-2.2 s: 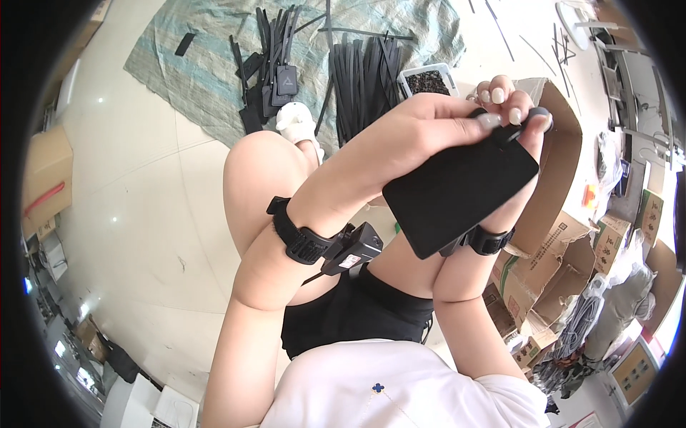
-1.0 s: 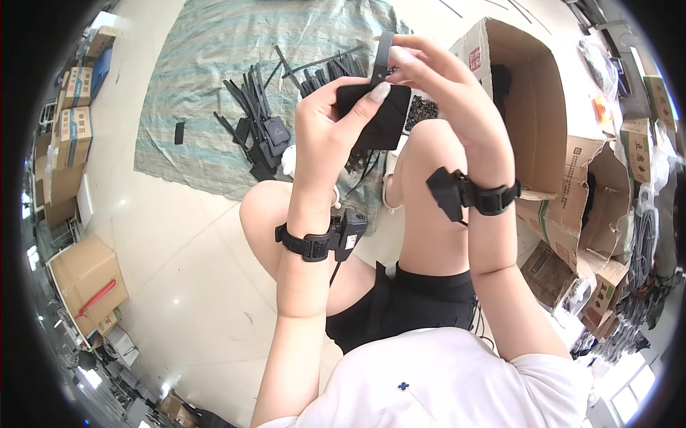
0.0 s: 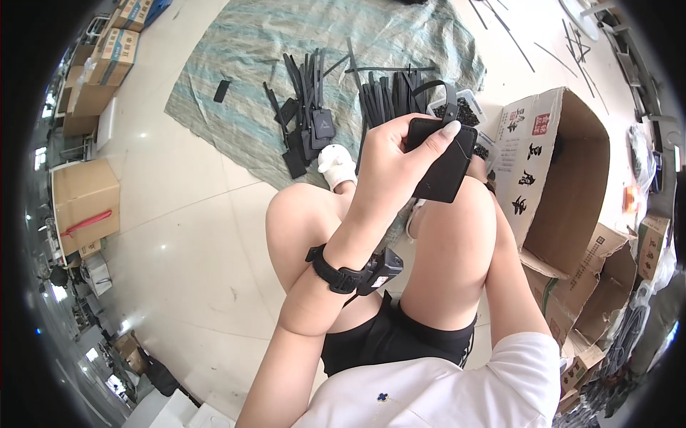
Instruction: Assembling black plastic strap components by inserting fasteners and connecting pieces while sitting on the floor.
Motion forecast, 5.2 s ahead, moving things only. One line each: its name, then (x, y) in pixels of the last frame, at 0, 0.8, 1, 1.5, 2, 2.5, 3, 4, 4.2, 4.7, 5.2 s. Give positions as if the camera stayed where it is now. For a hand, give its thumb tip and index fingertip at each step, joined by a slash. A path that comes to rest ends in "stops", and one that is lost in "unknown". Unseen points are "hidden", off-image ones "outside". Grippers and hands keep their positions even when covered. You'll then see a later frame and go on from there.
black rectangular luggage tag: (442, 160) (449, 158) (448, 151) (453, 143) (486, 133) (481, 137) (476, 141) (449, 159) (445, 154) stops
thin black strap: (442, 86) (454, 94) (454, 89) (436, 79) (448, 70) (423, 81) (442, 78) (438, 95) (441, 88) (439, 90) (434, 97)
small metal fastener: hidden (564, 186) (619, 278) (486, 126) (504, 118) hidden hidden hidden hidden hidden hidden
left hand: (456, 131)/(454, 134) (465, 128)/(462, 127) (460, 116)/(458, 120) (458, 120)/(453, 110) (475, 138)/(481, 115) (470, 145)/(476, 134) (464, 142)/(469, 125) (446, 140)/(449, 120) (443, 136)/(444, 117) (439, 136)/(440, 117) (444, 138)/(445, 120)
right hand: (462, 162)/(465, 162) (579, 192)/(576, 180) (621, 281)/(620, 258) (490, 129)/(486, 95) (510, 118)/(518, 81) (501, 125)/(494, 86) (489, 119)/(486, 86) (464, 119)/(462, 95) (460, 122)/(464, 90) (460, 128)/(459, 97) (467, 127)/(459, 98)

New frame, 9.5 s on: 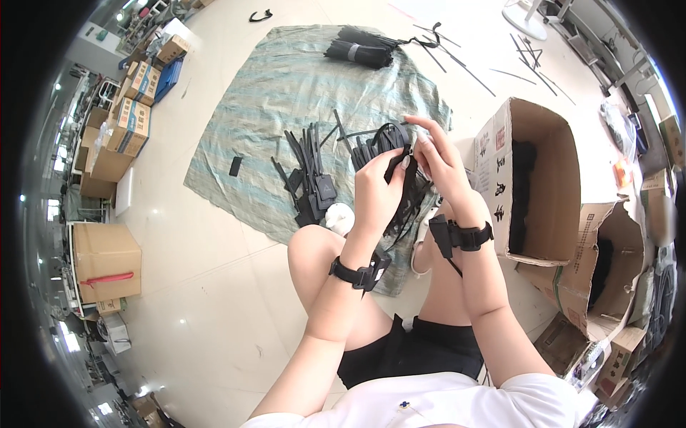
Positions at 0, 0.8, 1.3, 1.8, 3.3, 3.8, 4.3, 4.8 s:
black rectangular luggage tag: (404, 174) (241, 215) (216, 181) (323, 188) (323, 188) (323, 188) (323, 188) hidden
thin black strap: (391, 126) (269, 103) (231, 137) (314, 151) (314, 151) (314, 151) (314, 151) hidden
black rectangular luggage tag: hidden hidden hidden hidden hidden (565, 174) (357, 252) (342, 170)
thin black strap: hidden hidden hidden hidden (375, 218) (342, 148) (417, 203) (414, 198)
left hand: (400, 164)/(398, 150) (221, 192)/(222, 175) (200, 173)/(198, 152) (283, 220)/(262, 204) (388, 196)/(375, 206) (337, 163)/(341, 177) (384, 301)/(393, 301) (335, 162)/(343, 160)
right hand: (414, 146)/(405, 124) (420, 136)/(418, 120) (421, 139)/(419, 121) (419, 144)/(414, 127) (509, 215)/(514, 214) (560, 187)/(557, 186) (368, 269)/(349, 256) (354, 183)/(356, 189)

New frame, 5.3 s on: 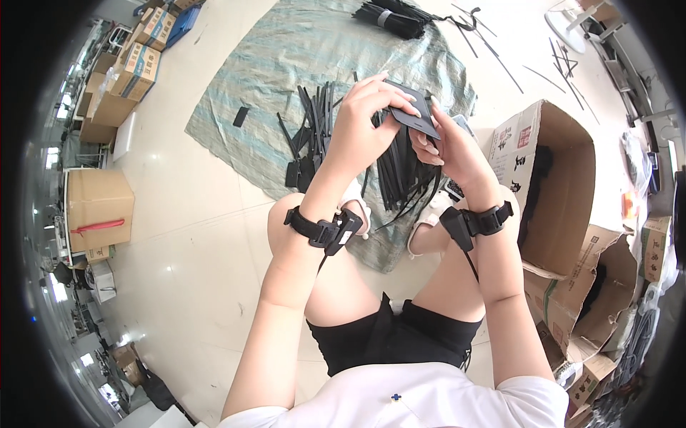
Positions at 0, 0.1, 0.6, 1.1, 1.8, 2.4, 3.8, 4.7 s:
black rectangular luggage tag: (411, 109) (404, 93) (358, 128) (364, 126) (389, 120) (412, 140) (406, 146) (414, 158)
thin black strap: (437, 177) (442, 159) (407, 115) (400, 133) (432, 129) (435, 145) (455, 171) (495, 153)
left hand: (396, 115)/(408, 108) (381, 91)/(392, 84) (371, 103)/(369, 123) (381, 100)/(379, 123) (392, 96)/(385, 116) (404, 112)/(411, 120) (425, 119)/(429, 130) (431, 136)/(437, 147)
right hand: (433, 108)/(417, 132) (437, 105)/(415, 131) (430, 125)/(419, 157) (418, 141)/(421, 173) (453, 133)/(457, 170) (438, 121)/(423, 146) (435, 158)/(427, 139) (441, 139)/(441, 112)

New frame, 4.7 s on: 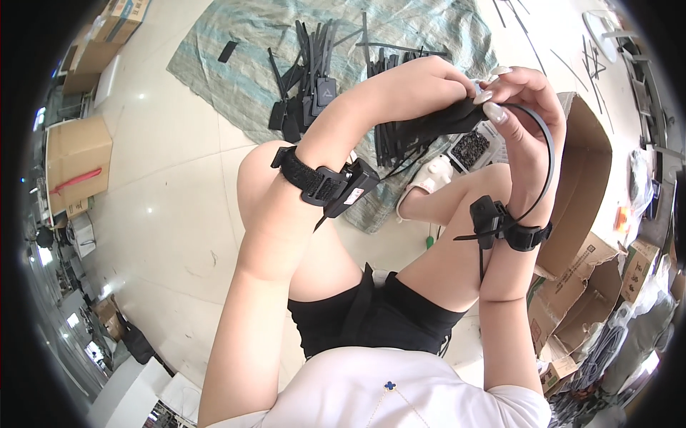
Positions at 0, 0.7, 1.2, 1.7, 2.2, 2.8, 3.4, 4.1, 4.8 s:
black rectangular luggage tag: (442, 120) (471, 115) (470, 117) (472, 117) (470, 121) (472, 132) (465, 136) (456, 118) (469, 156)
thin black strap: (549, 144) (574, 134) (558, 132) (539, 124) (548, 125) (576, 130) (591, 84) (510, 73) (511, 92)
left hand: (466, 97)/(469, 112) (492, 108)/(480, 92) (493, 98)/(481, 82) (499, 99)/(480, 92) (497, 98)/(487, 94) (502, 106)/(495, 107) (502, 109)/(483, 120) (492, 83)/(479, 95) (510, 136)/(492, 135)
right hand: (492, 107)/(498, 72) (522, 75)/(513, 77) (516, 72)/(510, 68) (519, 78)/(519, 66) (518, 71)/(513, 68) (527, 72)/(524, 88) (531, 72)/(518, 82) (499, 82)/(493, 85) (450, 110)/(452, 109)

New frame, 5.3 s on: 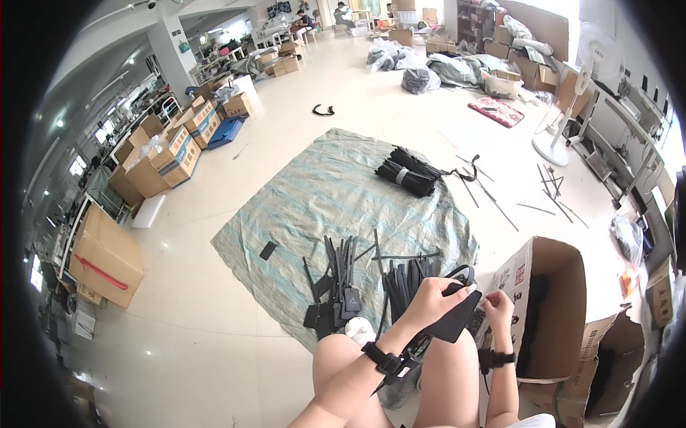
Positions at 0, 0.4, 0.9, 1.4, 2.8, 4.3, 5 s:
black rectangular luggage tag: (453, 314) (438, 300) (431, 297) (446, 296) (454, 289) (457, 271) (449, 280)
thin black strap: (465, 271) (440, 254) (424, 247) (429, 253) (451, 236) (430, 234) (505, 230)
small metal fastener: (483, 303) (506, 333) (472, 250) (457, 265) hidden hidden hidden
left hand: (473, 289)/(468, 294) (449, 273)/(444, 284) (444, 272)/(434, 278) (453, 276)/(446, 281) (455, 278)/(454, 271) (458, 274)/(451, 274) (452, 267)/(450, 272)
right hand: (489, 301)/(490, 299) (513, 331)/(518, 330) (473, 249)/(473, 257) (464, 259)/(458, 266) (460, 257)/(456, 261) (462, 253)/(456, 258) (467, 249)/(462, 253)

